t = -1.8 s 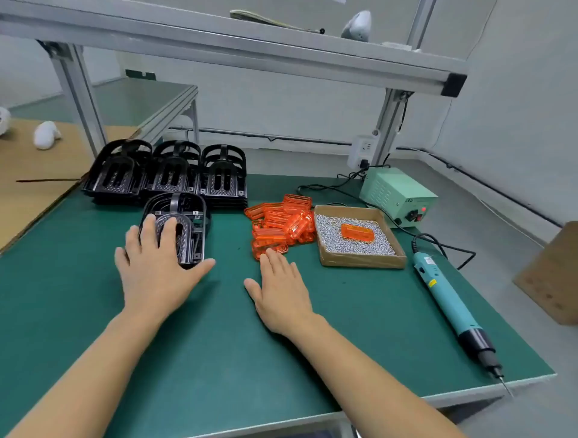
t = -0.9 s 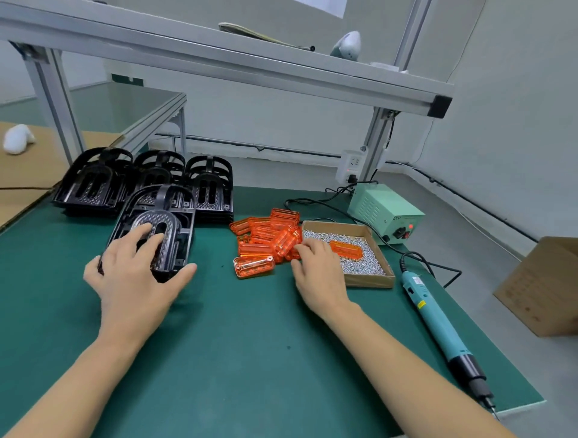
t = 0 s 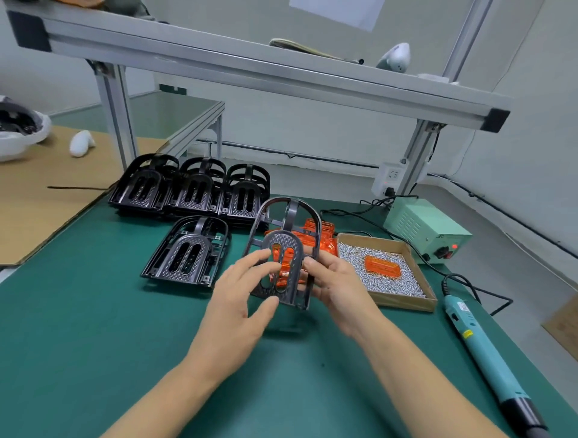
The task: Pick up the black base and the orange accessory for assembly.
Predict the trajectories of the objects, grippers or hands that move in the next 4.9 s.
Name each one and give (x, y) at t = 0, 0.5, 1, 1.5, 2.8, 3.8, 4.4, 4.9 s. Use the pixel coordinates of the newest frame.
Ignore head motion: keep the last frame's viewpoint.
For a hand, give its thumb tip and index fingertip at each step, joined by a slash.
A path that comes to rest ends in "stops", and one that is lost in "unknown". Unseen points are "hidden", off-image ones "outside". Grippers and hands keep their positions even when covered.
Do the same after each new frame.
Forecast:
black plastic pedal base: (284, 254) (302, 269) (278, 302) (277, 281) (261, 332) (261, 326) (262, 344) (262, 344)
orange reflector: (382, 267) (382, 267) (382, 267) (382, 267) (382, 267) (385, 269) (317, 256) (303, 274)
left hand: (275, 295)/(285, 264) (260, 269)/(253, 232) (251, 280)/(257, 267) (236, 243)/(263, 256) (252, 281)/(262, 262) (243, 289)/(239, 264) (305, 277)/(310, 255) (291, 289)/(300, 279)
right hand: (303, 259)/(290, 249) (321, 259)/(306, 262) (289, 287)/(284, 288) (318, 314)/(286, 283) (292, 313)/(294, 301) (381, 265)/(383, 258) (319, 256)/(328, 259) (317, 279)/(312, 280)

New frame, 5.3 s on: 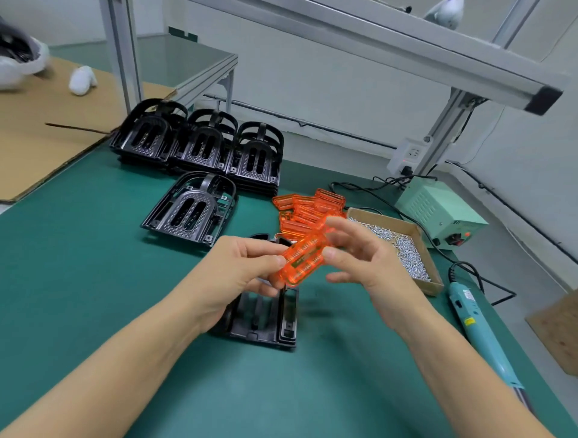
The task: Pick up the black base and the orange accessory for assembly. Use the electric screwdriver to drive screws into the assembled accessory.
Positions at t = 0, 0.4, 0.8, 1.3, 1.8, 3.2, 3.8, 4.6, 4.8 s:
black plastic pedal base: (260, 309) (260, 309) (260, 309) (258, 300) (271, 290) (261, 295) (269, 299) (254, 282) (254, 282)
orange reflector: (304, 256) (306, 271) (303, 270) (317, 266) (316, 281) (281, 295) (285, 298) hidden hidden
teal electric screwdriver: (485, 339) (485, 339) (485, 339) (485, 339) (485, 339) (485, 339) (498, 342) (510, 345) (546, 326)
left hand: (285, 264)/(302, 258) (291, 256)/(302, 255) (292, 244)/(299, 255) (272, 267)/(295, 245) (271, 260)/(268, 246) (236, 272)/(241, 277) (271, 283)/(277, 278) (369, 250)/(372, 252) (364, 254)/(366, 255)
right hand: (319, 256)/(322, 222) (318, 258)/(313, 253) (317, 261)/(319, 262) (329, 264)/(328, 269) (326, 277)/(326, 284) (268, 302)/(273, 259) (424, 292)/(435, 270) (466, 327)/(479, 341) (492, 300)/(492, 312)

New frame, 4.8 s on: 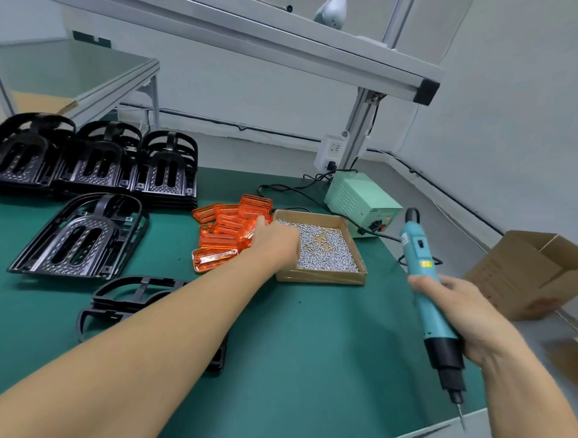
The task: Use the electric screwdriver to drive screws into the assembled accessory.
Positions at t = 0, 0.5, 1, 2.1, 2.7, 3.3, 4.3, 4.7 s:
teal electric screwdriver: (433, 303) (410, 264) (398, 258) (281, 224) (262, 215) (248, 210) (281, 222) (274, 224)
left hand: (292, 255)/(294, 256) (290, 250)/(292, 258) (300, 246)/(305, 251) (288, 302)/(290, 303) (289, 294)/(286, 293) (287, 285)/(284, 282) (170, 267)/(176, 266) (169, 277)/(178, 269)
right hand: (403, 281)/(406, 292) (403, 218)/(385, 220) (401, 216)/(389, 215) (323, 195)/(286, 211) (334, 182)/(279, 199) (274, 203)/(281, 202) (333, 176)/(341, 198) (324, 179)/(335, 195)

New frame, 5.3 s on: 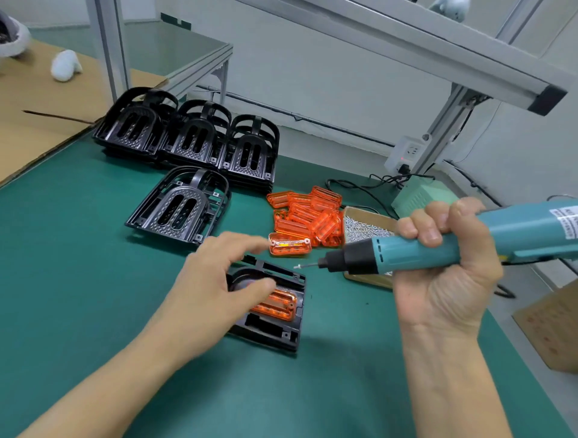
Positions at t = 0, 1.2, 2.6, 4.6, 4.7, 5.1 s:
black plastic pedal base: (255, 303) (246, 300) (247, 297) (246, 287) stops
orange reflector: (274, 303) (276, 305) (279, 305) hidden hidden (273, 291)
teal electric screwdriver: (456, 242) (390, 221) (359, 219) hidden outside (556, 259)
small silver screw: (298, 266) (294, 304) (292, 305) hidden hidden hidden
left hand: (280, 285)/(280, 252) (286, 346)/(294, 298) (285, 347)/(295, 298) (368, 242)/(364, 250) (375, 237)/(373, 247) (341, 230)/(353, 225)
right hand: (442, 207)/(463, 219) (330, 222)/(350, 220) (305, 225)/(312, 221) unknown

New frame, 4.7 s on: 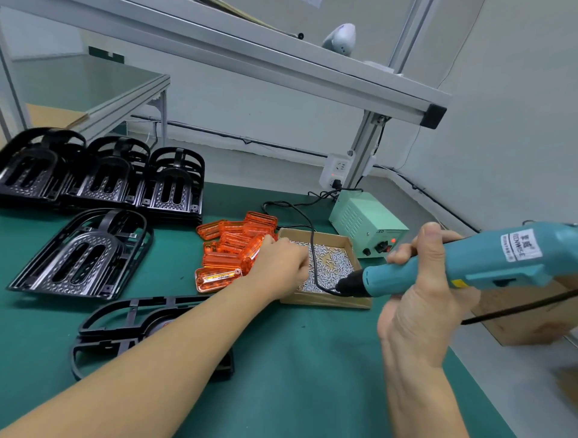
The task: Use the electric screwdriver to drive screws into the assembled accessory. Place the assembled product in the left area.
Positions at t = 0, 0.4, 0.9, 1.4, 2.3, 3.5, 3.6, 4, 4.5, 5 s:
black plastic pedal base: (144, 332) (144, 332) (144, 332) (144, 332) (144, 332) (172, 340) (170, 341) (161, 342) (168, 338) (168, 338)
teal electric screwdriver: (461, 265) (432, 265) (364, 255) (336, 255) (281, 260) (271, 255) (314, 243) (441, 293) (421, 336) (404, 340)
small silver screw: hidden hidden (198, 286) (181, 299) (143, 315) hidden hidden hidden hidden hidden
left hand: (305, 258)/(305, 267) (262, 258)/(272, 252) (193, 291)/(203, 286) (177, 306)/(187, 295) (137, 315)/(141, 321) (158, 336)/(153, 344) (157, 325)/(149, 343) (123, 313)/(103, 341) (60, 367)/(38, 379) (69, 355)/(48, 367)
right hand: (430, 223)/(429, 245) (405, 225)/(410, 240) (353, 216)/(355, 222) (326, 211)/(326, 221) (261, 226)/(267, 232) (242, 225)/(248, 235) (283, 215)/(283, 230) (421, 247)/(433, 265) (393, 302)/(426, 318) (385, 295)/(407, 317)

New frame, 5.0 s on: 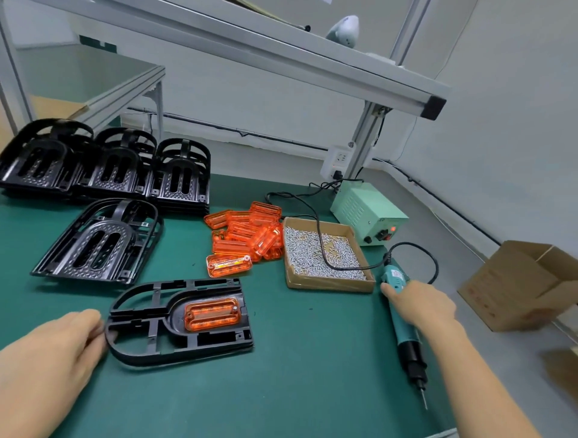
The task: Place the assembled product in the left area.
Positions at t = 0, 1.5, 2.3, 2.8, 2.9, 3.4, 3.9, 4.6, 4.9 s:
black plastic pedal base: (182, 321) (197, 238) (134, 236) (124, 241) (123, 242) (57, 253) outside outside outside
orange reflector: (212, 315) (202, 257) (113, 263) (104, 269) (103, 269) (34, 276) outside outside outside
teal electric screwdriver: (404, 321) (356, 307) (356, 307) (356, 307) (356, 307) hidden hidden hidden hidden
small silver screw: (236, 310) (224, 277) (129, 291) (120, 295) (119, 295) (60, 296) hidden hidden hidden
left hand: (87, 338)/(68, 349) (159, 321)/(140, 332) (68, 233)/(100, 214) (65, 243)/(77, 221) (62, 244)/(76, 224) outside outside outside outside
right hand: (387, 279)/(407, 299) (198, 216)/(198, 203) (133, 223)/(145, 207) (130, 255)/(136, 213) (126, 257)/(131, 215) (75, 260)/(87, 212) outside outside outside

